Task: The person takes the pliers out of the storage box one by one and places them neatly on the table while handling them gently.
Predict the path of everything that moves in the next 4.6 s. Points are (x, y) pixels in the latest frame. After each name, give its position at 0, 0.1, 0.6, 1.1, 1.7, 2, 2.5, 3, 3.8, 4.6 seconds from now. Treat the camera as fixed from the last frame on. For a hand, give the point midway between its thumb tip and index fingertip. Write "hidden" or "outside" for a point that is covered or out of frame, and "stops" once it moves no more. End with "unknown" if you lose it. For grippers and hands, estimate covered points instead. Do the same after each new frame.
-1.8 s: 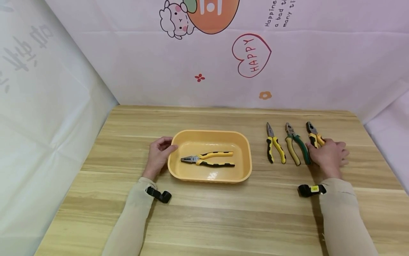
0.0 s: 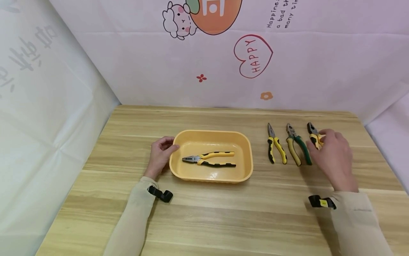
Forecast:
yellow plastic storage box: (211, 156) (211, 156) (212, 157) (211, 157) (210, 156) (208, 156) (206, 156) (203, 156) (199, 156) (199, 156)
left hand: (182, 142) (182, 142) (182, 142) (182, 142) (180, 142) (178, 141) (177, 142) (174, 142) (170, 142) (170, 142)
right hand: (319, 138) (316, 137) (300, 136) (283, 138) (265, 142) (254, 144) (241, 147) (226, 148) (214, 149) (206, 150)

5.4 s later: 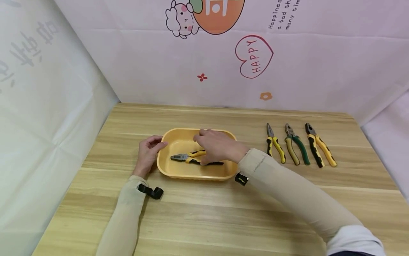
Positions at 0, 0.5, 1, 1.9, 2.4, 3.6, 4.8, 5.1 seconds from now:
right hand: (201, 152) (201, 153) (201, 155) (203, 158) stops

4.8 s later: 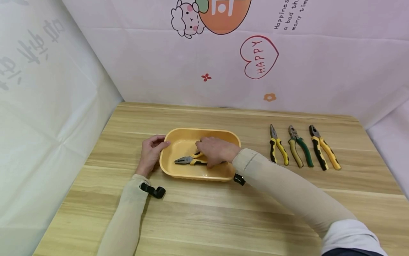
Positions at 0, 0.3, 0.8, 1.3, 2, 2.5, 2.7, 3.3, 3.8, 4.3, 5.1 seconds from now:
yellow and black combination pliers: (199, 159) (198, 157) (197, 156) (197, 157) (197, 157) (197, 158) (198, 158) (199, 154) (200, 152) (202, 147) (221, 141)
right hand: (208, 158) (207, 160) (206, 160) (206, 161) (206, 163) (207, 163) (207, 162) (207, 158) (208, 155) (209, 152) (226, 147)

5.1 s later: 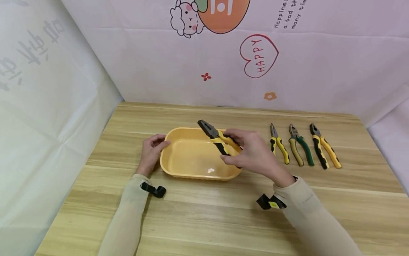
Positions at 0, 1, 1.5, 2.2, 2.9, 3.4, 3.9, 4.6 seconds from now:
yellow and black combination pliers: (220, 141) (249, 132) (257, 130) (262, 129) (259, 133) (256, 135) (254, 137) (253, 139)
right hand: (226, 146) (253, 139) (261, 135) (262, 132) (259, 141) (258, 143) (257, 143) (255, 144)

